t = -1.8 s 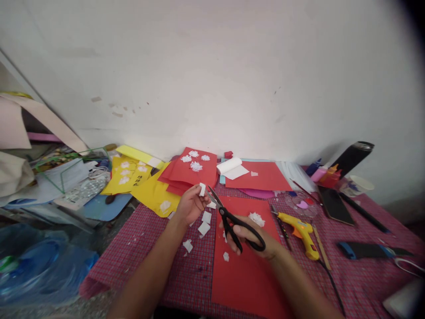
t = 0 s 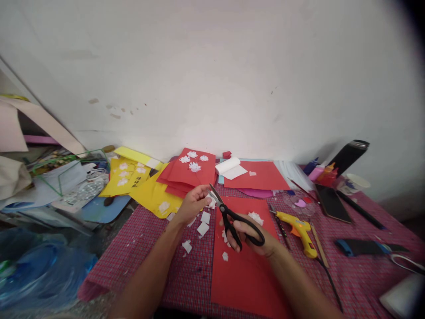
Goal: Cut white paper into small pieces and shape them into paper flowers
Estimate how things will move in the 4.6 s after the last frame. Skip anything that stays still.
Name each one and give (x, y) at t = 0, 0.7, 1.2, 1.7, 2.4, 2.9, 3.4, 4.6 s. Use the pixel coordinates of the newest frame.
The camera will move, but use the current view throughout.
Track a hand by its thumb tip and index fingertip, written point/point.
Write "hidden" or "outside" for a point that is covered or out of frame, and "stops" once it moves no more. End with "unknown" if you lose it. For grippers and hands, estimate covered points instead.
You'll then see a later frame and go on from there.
black-handled scissors: (228, 214) (226, 216) (224, 217) (224, 216) (227, 213) (236, 200) (235, 201) (234, 203)
small folded white paper: (210, 195) (201, 190) (201, 190) (202, 191) (211, 198) (210, 199) (211, 201) hidden
small white paper square: (205, 217) (205, 217) (205, 217) (205, 217) (205, 217) (205, 217) (205, 217) (210, 201)
left hand: (212, 200)/(213, 188) (200, 187)/(200, 188) (200, 187)/(200, 188) (201, 187)/(201, 189) (209, 194)/(209, 184) (207, 195)/(207, 190) (205, 203)/(207, 203) (207, 200)/(207, 200)
right hand: (235, 223)/(222, 224) (233, 228)/(222, 229) (231, 229)/(222, 231) (231, 228)/(222, 230) (235, 223)/(223, 224) (241, 210)/(230, 210) (239, 212)/(230, 210) (235, 213)/(229, 212)

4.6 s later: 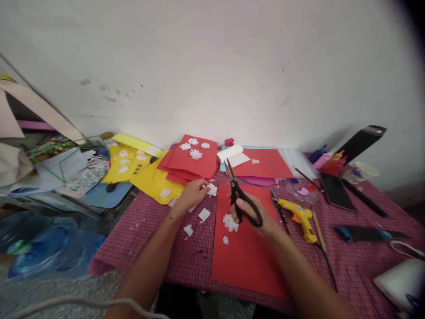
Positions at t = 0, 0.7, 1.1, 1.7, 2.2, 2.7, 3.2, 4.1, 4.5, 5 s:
black-handled scissors: (236, 191) (236, 191) (236, 192) (238, 187) (237, 190) (233, 194) (238, 188) (223, 211) (224, 210) (234, 193)
small white paper rectangle: (204, 214) (204, 214) (206, 211) (219, 195) (226, 206) (226, 212) (219, 198) (198, 186) stops
left hand: (209, 188)/(208, 188) (204, 220)/(202, 217) (201, 209)/(199, 215) (219, 197)/(219, 196) (225, 208)/(224, 206) (226, 206)/(224, 207) (218, 199)/(217, 197) (200, 185)/(199, 186) (200, 185)/(200, 186) (196, 181)/(194, 182)
right hand: (237, 201)/(230, 199) (237, 202)/(231, 201) (236, 203)/(232, 203) (232, 199)/(232, 196) (231, 208)/(231, 193) (230, 212)/(228, 198) (234, 203)/(231, 196) (226, 225)/(222, 223) (228, 223)/(222, 221) (234, 204)/(229, 203)

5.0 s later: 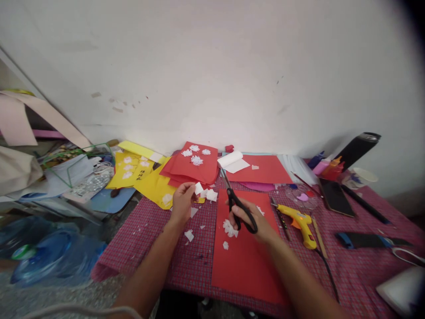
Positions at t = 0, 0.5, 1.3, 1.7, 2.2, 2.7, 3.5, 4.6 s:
black-handled scissors: (232, 198) (238, 195) (258, 186) (255, 185) (318, 213) (347, 203) (270, 179) (272, 181)
left hand: (197, 186)/(195, 187) (191, 186)/(190, 180) (210, 195)/(216, 196) (196, 190)/(201, 189) (200, 189)/(204, 187) stops
right hand: (233, 208)/(228, 208) (237, 203)/(233, 203) (251, 192)/(247, 189) (245, 188)/(247, 187) (289, 201)/(286, 196) (319, 200)/(322, 203) (268, 193)/(270, 187) (270, 185)/(276, 187)

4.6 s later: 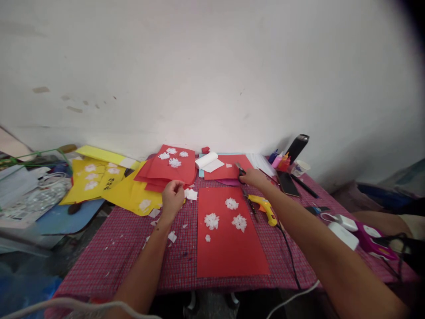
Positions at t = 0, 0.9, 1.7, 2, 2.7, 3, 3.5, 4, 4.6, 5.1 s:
black-handled scissors: (242, 173) (284, 171) (299, 181) (303, 216) (283, 220) stops
small white paper square: hidden hidden hidden hidden hidden hidden (195, 196) (200, 192) (209, 195) (214, 190)
left hand: (182, 187)/(184, 185) (185, 186)/(184, 184) (190, 186)/(189, 188) (191, 186)/(190, 187) (178, 182)/(175, 190) (188, 188)/(188, 186) (190, 197)/(193, 196) (198, 189)/(199, 189) (203, 192)/(202, 196) (206, 195)/(200, 197)
right hand: (242, 180)/(246, 181) (282, 178)/(281, 179) (294, 188)/(297, 188) (299, 224)/(298, 217) unknown

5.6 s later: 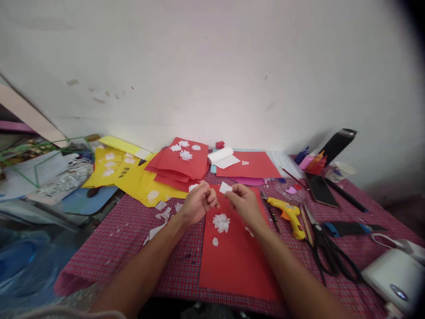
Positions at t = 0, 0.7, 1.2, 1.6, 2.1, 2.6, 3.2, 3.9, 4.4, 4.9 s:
small white paper square: (225, 188) (226, 188) (226, 188) (226, 188) (227, 188) (227, 187) (228, 187) (249, 175) (244, 177) (239, 180)
left hand: (210, 184)/(207, 194) (208, 195)/(204, 195) (204, 192)/(201, 192) (206, 190)/(201, 192) (196, 185)/(190, 188) (197, 192)/(193, 192) (200, 193)/(196, 194) (199, 193)/(197, 191) stops
right hand: (228, 193)/(233, 197) (228, 192)/(233, 198) (228, 192)/(233, 197) (228, 192)/(232, 197) (229, 192)/(234, 196) (229, 192)/(234, 196) (229, 191)/(234, 195) (249, 181)/(258, 186) (245, 183)/(251, 186) (240, 185)/(245, 189)

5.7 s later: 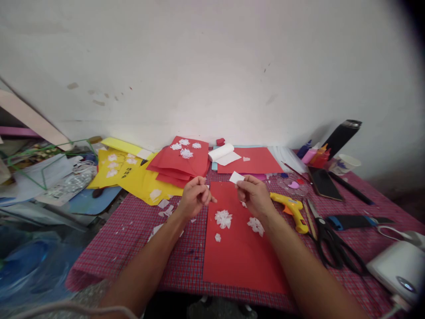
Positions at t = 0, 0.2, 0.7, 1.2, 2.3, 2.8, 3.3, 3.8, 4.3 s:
small white paper square: (236, 178) (236, 178) (235, 179) (235, 179) (234, 179) (234, 180) (234, 180) (221, 195) (223, 201)
left hand: (207, 186)/(203, 187) (209, 183)/(205, 187) (205, 177)/(207, 189) (210, 191)/(206, 190) (209, 184)/(207, 191) (211, 193)/(207, 190) (213, 191)/(209, 190) (218, 194)/(210, 186) (224, 197)/(221, 195)
right hand: (238, 182)/(243, 187) (238, 182)/(243, 187) (237, 183)/(243, 188) (236, 184)/(242, 188) (236, 183)/(241, 188) (236, 184)/(241, 189) (235, 184)/(241, 189) (222, 197)/(226, 198) (226, 195)/(227, 197)

